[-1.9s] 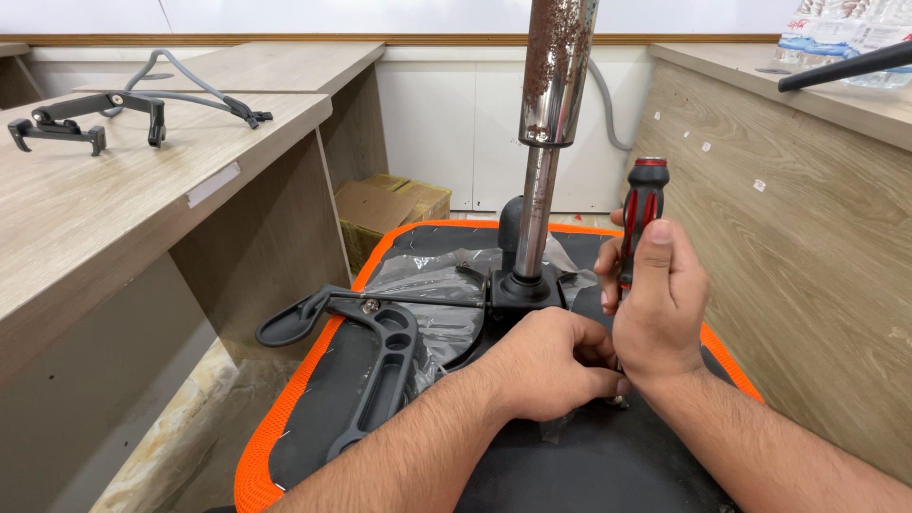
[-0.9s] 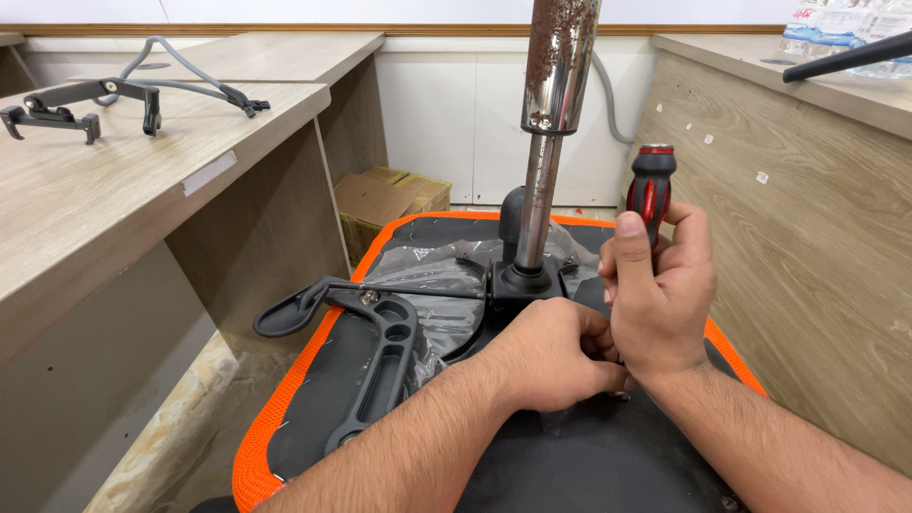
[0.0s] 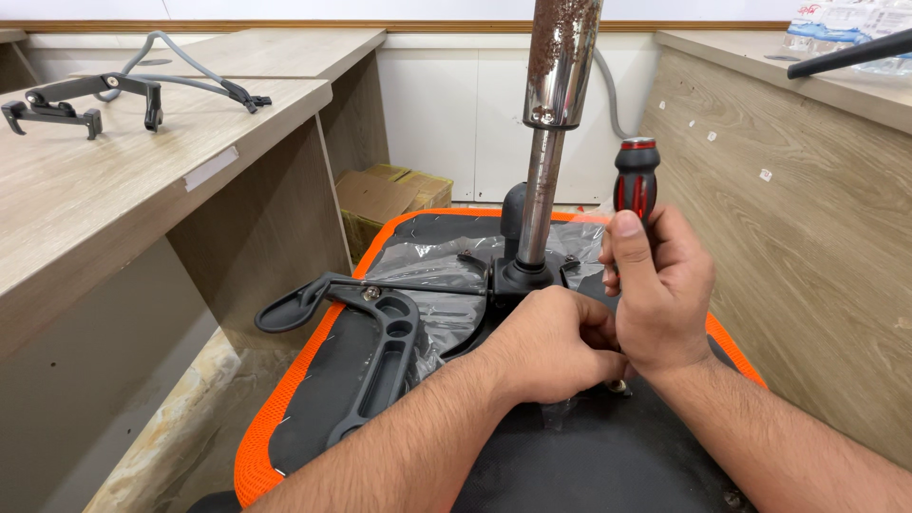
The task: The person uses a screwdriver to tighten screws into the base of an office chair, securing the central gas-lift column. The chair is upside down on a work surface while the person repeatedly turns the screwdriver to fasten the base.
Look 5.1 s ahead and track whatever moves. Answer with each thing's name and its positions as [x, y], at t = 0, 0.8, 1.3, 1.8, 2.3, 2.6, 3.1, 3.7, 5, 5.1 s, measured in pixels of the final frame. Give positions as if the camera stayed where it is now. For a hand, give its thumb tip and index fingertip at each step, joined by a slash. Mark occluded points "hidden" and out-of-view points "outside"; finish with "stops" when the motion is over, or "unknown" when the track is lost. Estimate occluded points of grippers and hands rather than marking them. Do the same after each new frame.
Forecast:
red and black screwdriver: [637, 208] [640, 225] [633, 213] [618, 217] [627, 213] [639, 214] [648, 210] [651, 219] [646, 201] [645, 213]
right hand: [625, 217]/[613, 234] [606, 226]/[613, 234] [616, 222]/[611, 231] [599, 225]/[602, 236] [613, 221]/[603, 240] [619, 216]/[622, 208] [628, 214]/[606, 221] [617, 215]/[615, 215] [638, 209]/[604, 220] [620, 216]/[614, 210]

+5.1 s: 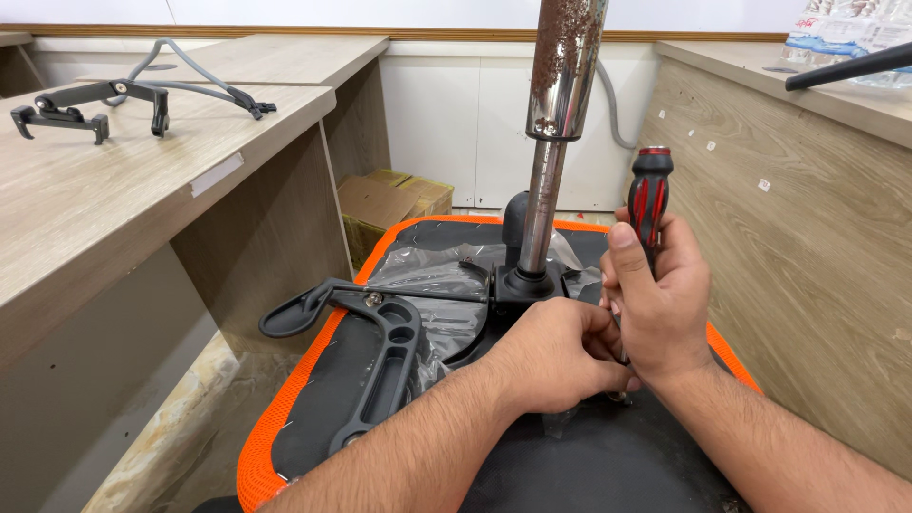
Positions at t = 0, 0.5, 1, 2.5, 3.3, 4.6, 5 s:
red and black screwdriver: [646, 225] [649, 229] [634, 224] [639, 235] [630, 230] [628, 232] [636, 229]
right hand: [621, 228]/[616, 222] [620, 229]/[614, 228] [651, 219]/[615, 220] [673, 206]/[620, 218] [654, 213]/[613, 222] [669, 136]/[616, 168] [693, 129]/[627, 166]

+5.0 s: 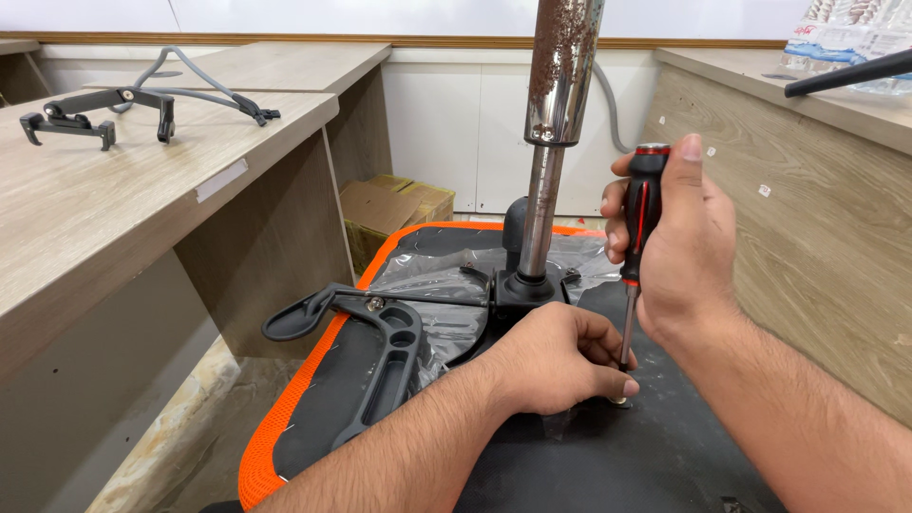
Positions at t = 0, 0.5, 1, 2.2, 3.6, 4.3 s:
right hand: [693, 137]/[628, 173] [663, 143]/[634, 177] [682, 141]/[647, 170] [667, 154]/[651, 175] [662, 214]/[624, 231] [663, 202]/[632, 210]

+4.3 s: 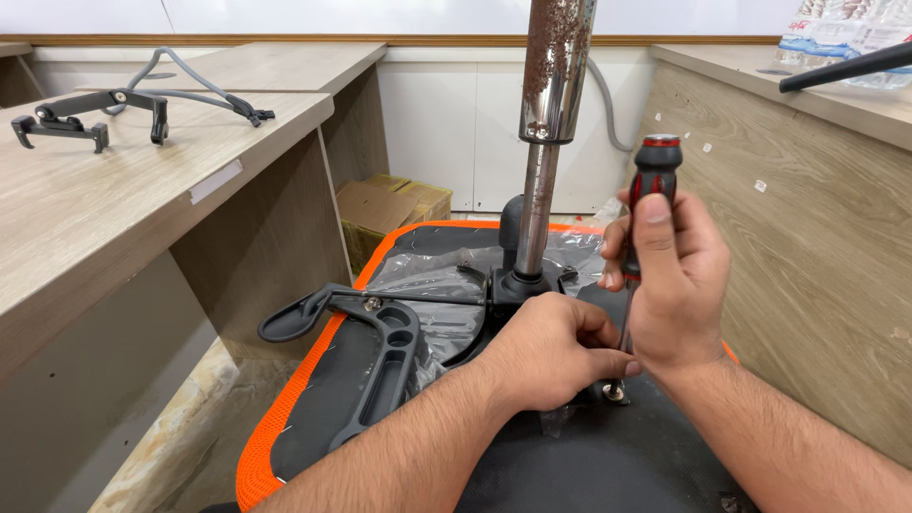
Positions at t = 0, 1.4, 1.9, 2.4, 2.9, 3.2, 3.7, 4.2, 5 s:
red and black screwdriver: [634, 225] [665, 210] [644, 222] [654, 205] [632, 222] [652, 203] [627, 218] [629, 226] [624, 225]
right hand: [653, 194]/[624, 204] [643, 192]/[645, 195] [663, 191]/[633, 189] [632, 196]/[649, 180] [648, 190]/[631, 188] [627, 194]/[645, 180] [638, 190]/[643, 178] [667, 184]/[629, 208] [646, 189]/[618, 204]

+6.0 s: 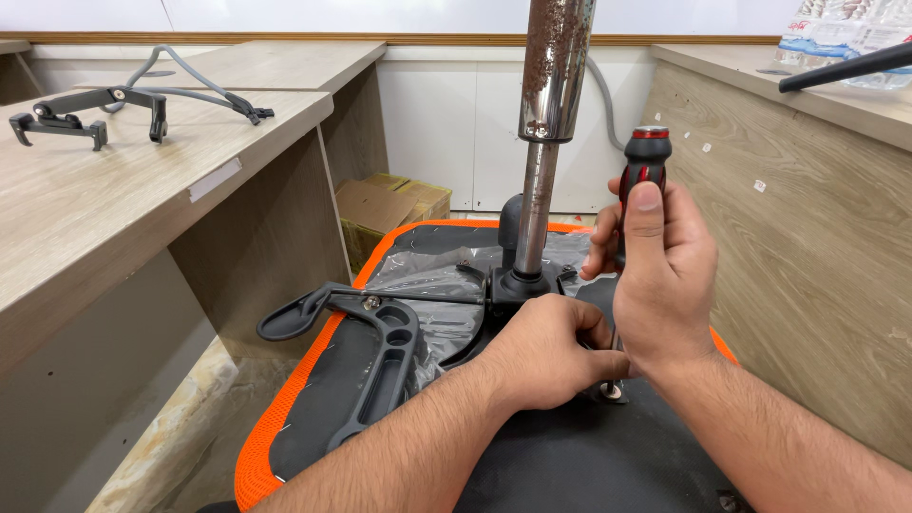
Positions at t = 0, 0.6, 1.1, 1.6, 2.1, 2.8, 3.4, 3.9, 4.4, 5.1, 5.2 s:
red and black screwdriver: [626, 217] [628, 215] [627, 217] [632, 223] [642, 214] [638, 224] [648, 214] [652, 221] [623, 218] [633, 221] [630, 210]
left hand: [628, 372]/[595, 371] [636, 382]/[599, 378] [630, 372]/[608, 363] [620, 387]/[610, 366] [620, 371]/[610, 364] [622, 361]/[608, 356] [619, 374]/[604, 364] [618, 376]/[598, 366] [617, 380]/[599, 365] [623, 374]/[611, 360] [619, 374]/[603, 362]
right hand: [642, 187]/[613, 193] [644, 186]/[632, 184] [648, 186]/[621, 198] [663, 218]/[613, 222] [628, 224]/[627, 217] [659, 218]/[616, 227] [635, 226]/[621, 218] [627, 229]/[631, 217] [613, 237]/[619, 220] [653, 215]/[610, 224] [627, 222]/[620, 218]

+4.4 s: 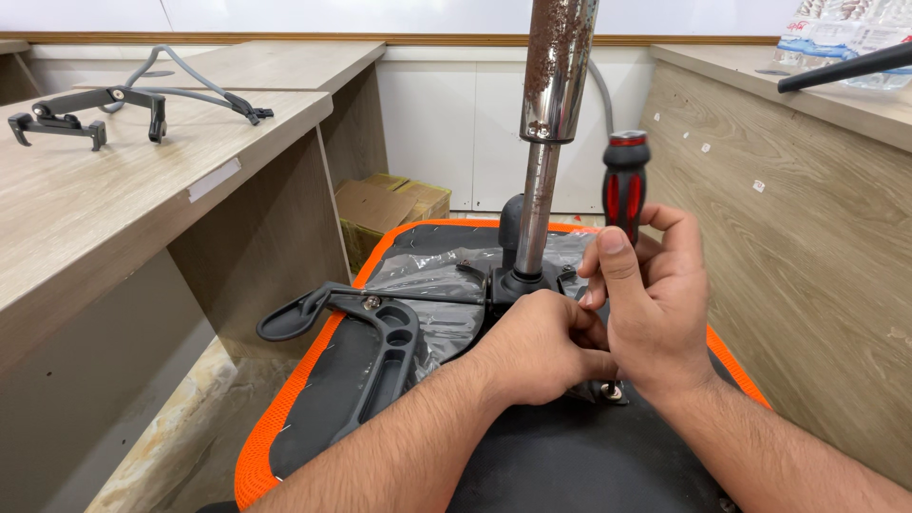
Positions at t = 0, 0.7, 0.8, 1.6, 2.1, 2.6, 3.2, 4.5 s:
red and black screwdriver: [623, 218] [633, 221] [629, 210] [636, 219] [644, 210] [641, 220] [639, 211] [630, 208]
small metal screw: [611, 388] [611, 385] [611, 385] [611, 387] [610, 387] [612, 387] [610, 387] [616, 367]
left hand: [616, 380]/[599, 365] [623, 373]/[611, 360] [619, 373]/[602, 362] [622, 378]/[595, 372] [620, 378]/[602, 367] [623, 376]/[616, 360] [625, 379]/[606, 363] [613, 398]/[606, 365]
right hand: [613, 236]/[619, 220] [653, 215]/[610, 224] [626, 221]/[619, 218] [615, 229]/[626, 222] [642, 221]/[624, 227] [661, 216]/[619, 229] [640, 220]/[630, 218] [629, 213]/[615, 213]

